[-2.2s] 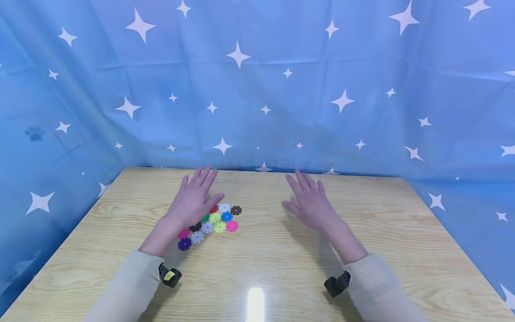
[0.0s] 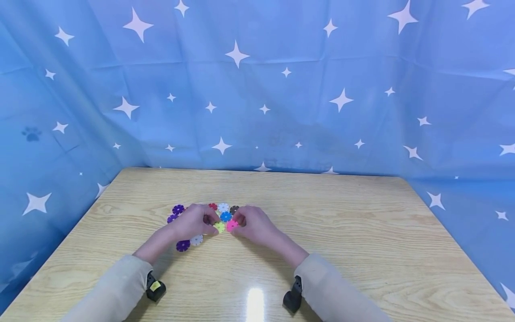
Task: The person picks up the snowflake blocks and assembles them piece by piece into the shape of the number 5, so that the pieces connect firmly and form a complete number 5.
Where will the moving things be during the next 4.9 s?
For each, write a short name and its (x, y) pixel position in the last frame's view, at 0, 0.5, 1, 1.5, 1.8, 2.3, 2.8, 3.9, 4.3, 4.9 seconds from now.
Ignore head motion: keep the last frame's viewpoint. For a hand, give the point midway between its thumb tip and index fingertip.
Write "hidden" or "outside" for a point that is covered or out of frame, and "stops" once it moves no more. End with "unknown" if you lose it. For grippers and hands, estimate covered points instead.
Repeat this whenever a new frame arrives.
pink snowflake block: (233, 226) (235, 223) (242, 221) (252, 214) (257, 213) (258, 211) (259, 210) (257, 214) (256, 214) (260, 211)
yellow snowflake block: (220, 227) (220, 227) (221, 228) (231, 226) (237, 216) (247, 211) (248, 210) (248, 214) (247, 213) (250, 210)
left hand: (226, 229) (226, 228) (226, 227) (237, 224) (242, 215) (249, 212) (251, 212) (251, 218) (252, 217) (254, 212)
right hand: (238, 228) (241, 224) (249, 220) (260, 213) (265, 211) (267, 209) (267, 209) (264, 213) stops

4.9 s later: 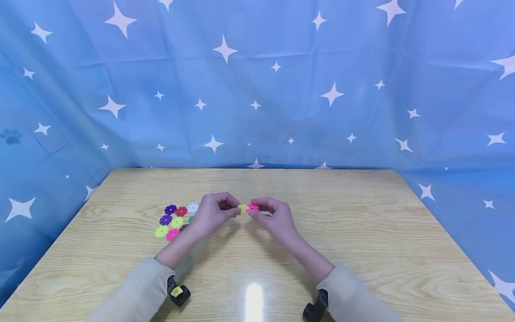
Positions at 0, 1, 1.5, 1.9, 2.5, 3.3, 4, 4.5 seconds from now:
pink snowflake block: (253, 208) (262, 212) (265, 213) (267, 211) (270, 211) hidden hidden hidden
yellow snowflake block: (243, 208) (248, 211) (252, 212) (254, 210) (257, 210) (256, 216) (250, 217) (251, 215)
brown snowflake block: (229, 208) (229, 208) (230, 207) (229, 208) (232, 211) (245, 216) stops
left hand: (246, 210) (234, 209) (236, 208) (237, 209) (238, 208) (249, 213) stops
right hand: (256, 207) (259, 213) (263, 214) (265, 214) (269, 212) (266, 216) (259, 218) (261, 216)

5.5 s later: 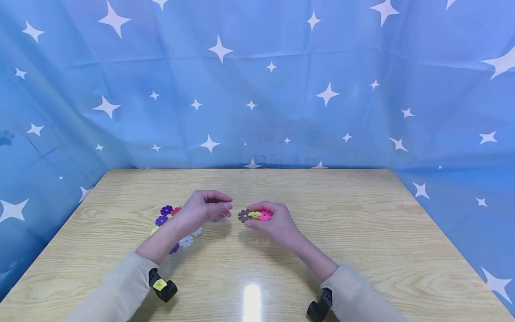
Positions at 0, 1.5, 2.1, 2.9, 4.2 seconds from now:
blue snowflake block: hidden (218, 218) (216, 216) (215, 218) (229, 221)
left hand: (237, 204) (225, 218) (225, 218) (222, 220) (235, 221)

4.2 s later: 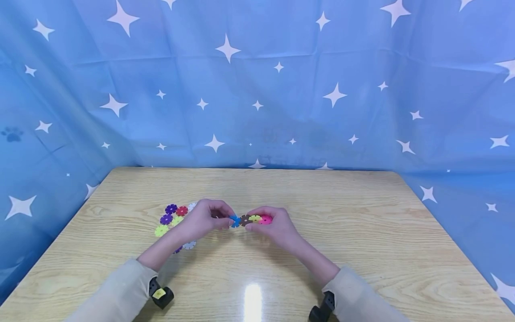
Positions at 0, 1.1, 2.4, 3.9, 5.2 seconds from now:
blue snowflake block: (234, 221) (237, 222) (244, 222) (241, 223) (248, 214)
white snowflake block: hidden hidden (220, 205) (218, 207) (232, 223)
left hand: (240, 221) (242, 223) (227, 214) (225, 209) (237, 217)

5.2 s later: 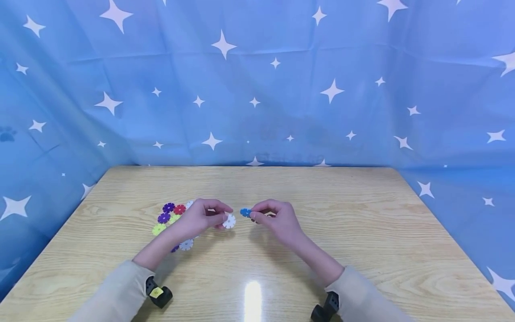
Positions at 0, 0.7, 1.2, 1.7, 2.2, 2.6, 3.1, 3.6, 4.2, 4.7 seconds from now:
pink snowflake block: hidden hidden hidden hidden hidden hidden hidden (268, 247) (267, 263) (263, 267)
yellow snowflake block: hidden hidden hidden hidden hidden hidden hidden (260, 240) (261, 254) (259, 256)
brown snowflake block: hidden hidden hidden hidden hidden hidden hidden (252, 233) (256, 244) (255, 247)
blue snowflake block: (245, 212) (244, 218) (243, 226) (244, 230) (244, 224) (241, 226) (244, 219) (245, 226) (250, 235) (250, 236)
white snowflake block: (229, 221) (232, 220) (233, 225) (234, 230) (235, 226) (233, 228) (237, 219) (237, 220) (245, 227) (246, 227)
left hand: (235, 215) (238, 215) (240, 219) (241, 224) (241, 220) (240, 222) (240, 217) (240, 218) (245, 221) (214, 208)
right hand: (256, 214) (255, 220) (253, 228) (252, 232) (253, 226) (250, 228) (253, 222) (257, 221) (253, 225) (253, 225)

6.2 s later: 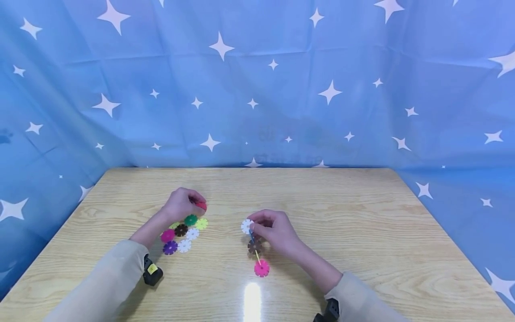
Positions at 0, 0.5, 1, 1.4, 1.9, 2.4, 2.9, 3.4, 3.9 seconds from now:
pink snowflake block: (262, 267) (259, 267) (253, 263) (248, 263) (244, 265) (243, 266) (241, 267) (247, 265) (249, 264)
yellow snowflake block: (257, 257) (255, 256) (252, 252) (248, 252) (245, 254) (244, 253) (242, 255) (247, 253) (249, 251)
brown snowflake block: (254, 247) (252, 245) (251, 241) (247, 241) (245, 242) (245, 241) (243, 244) (246, 242) (248, 239)
red snowflake block: (201, 206) (206, 211) (225, 217) (232, 220) (236, 221) stops
left hand: (210, 208) (212, 209) (227, 217) (235, 221) (239, 223) stops

